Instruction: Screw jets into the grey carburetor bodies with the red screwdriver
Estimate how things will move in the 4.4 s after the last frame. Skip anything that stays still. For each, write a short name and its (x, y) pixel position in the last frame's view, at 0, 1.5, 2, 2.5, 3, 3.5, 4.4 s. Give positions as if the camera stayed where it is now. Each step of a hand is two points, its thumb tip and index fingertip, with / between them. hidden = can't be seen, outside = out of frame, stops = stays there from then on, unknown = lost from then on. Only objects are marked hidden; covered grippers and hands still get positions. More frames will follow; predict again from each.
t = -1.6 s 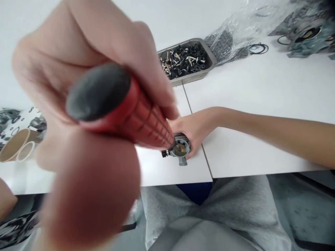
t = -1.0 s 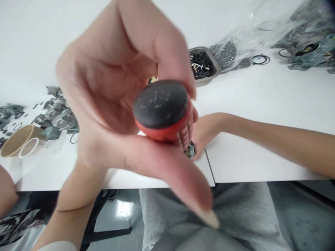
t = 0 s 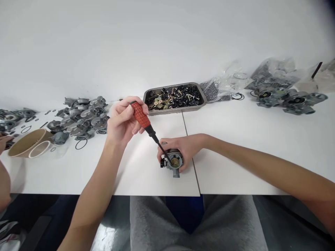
red-handled screwdriver: (148, 128) (137, 117) stops
grey carburetor body: (173, 161) (166, 160) (166, 159) (166, 160) (165, 160) (166, 159) (161, 158)
left hand: (132, 101)/(141, 104) (115, 102)/(127, 100) (115, 102)/(127, 100) (119, 102)/(128, 104) (116, 102)/(128, 101) (120, 102)/(129, 102) (125, 108)/(129, 106)
right hand: (181, 173)/(160, 163) (180, 167)/(178, 166) (178, 168)/(175, 161) (175, 161)/(179, 163) (172, 159)/(176, 160) (172, 161)/(172, 157) (165, 166)/(164, 158)

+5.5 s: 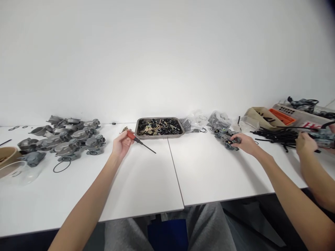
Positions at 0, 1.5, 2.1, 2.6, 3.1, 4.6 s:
red-handled screwdriver: (138, 141) (152, 146) stops
grey carburetor body: hidden (97, 138) (158, 158) (163, 167) (163, 169) (161, 169)
left hand: (128, 132)/(131, 132) (108, 140)/(100, 139) (157, 153)/(159, 146) (149, 145)/(152, 142) (149, 149)/(149, 146) (144, 144)/(148, 145)
right hand: (232, 142)/(231, 140) (171, 144)/(169, 144) (164, 155)/(160, 151) (163, 163)/(165, 160) (161, 169)/(163, 164) (169, 113)/(169, 114)

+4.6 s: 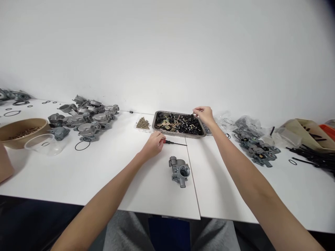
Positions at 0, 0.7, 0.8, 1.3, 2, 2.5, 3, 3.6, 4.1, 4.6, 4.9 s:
brass shaft with black lever: (194, 114) (165, 133) (164, 133) (164, 138) (161, 166) (161, 167) (164, 170) (173, 171) stops
left hand: (162, 140)/(166, 142) (169, 136)/(165, 134) (169, 136)/(165, 134) (168, 141)/(164, 136) (162, 168)/(160, 159) (161, 169)/(162, 161) (165, 174)/(165, 167) (172, 173)/(169, 170) (173, 174)/(169, 169) (172, 173)/(170, 170) (173, 175)/(173, 171)
right hand: (193, 111)/(193, 112) (165, 130)/(167, 132) (166, 131)/(168, 133) (175, 153)/(170, 157) (177, 153)/(172, 160) stops

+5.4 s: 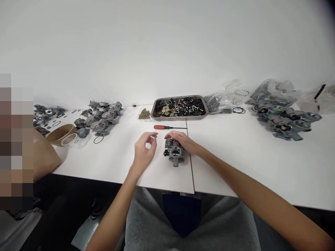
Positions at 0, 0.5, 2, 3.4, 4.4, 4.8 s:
red-handled screwdriver: (167, 128) (167, 128) (126, 118) (158, 124) (160, 126) (158, 125)
left hand: (156, 139)/(159, 134) (161, 130)/(163, 128) (125, 115)/(124, 117) (150, 117)/(153, 120) (154, 119)/(155, 123) (151, 118)/(152, 121)
right hand: (171, 133)/(166, 140) (173, 131)/(171, 139) (172, 130)/(171, 140) (175, 131)/(177, 133) stops

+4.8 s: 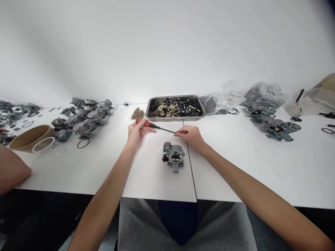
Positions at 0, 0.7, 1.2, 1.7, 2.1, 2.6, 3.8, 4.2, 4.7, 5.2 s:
small brass disc: hidden hidden hidden hidden hidden hidden (169, 109) (173, 117) (176, 155) (174, 156)
right hand: (175, 134)/(175, 135) (176, 135)/(176, 137) (177, 133)/(177, 136) (175, 133)/(176, 136) (176, 129)/(177, 127) (169, 115)/(165, 115) (168, 108)/(167, 109) (173, 116)/(170, 113) (176, 154)/(175, 155) (173, 157)/(166, 149)

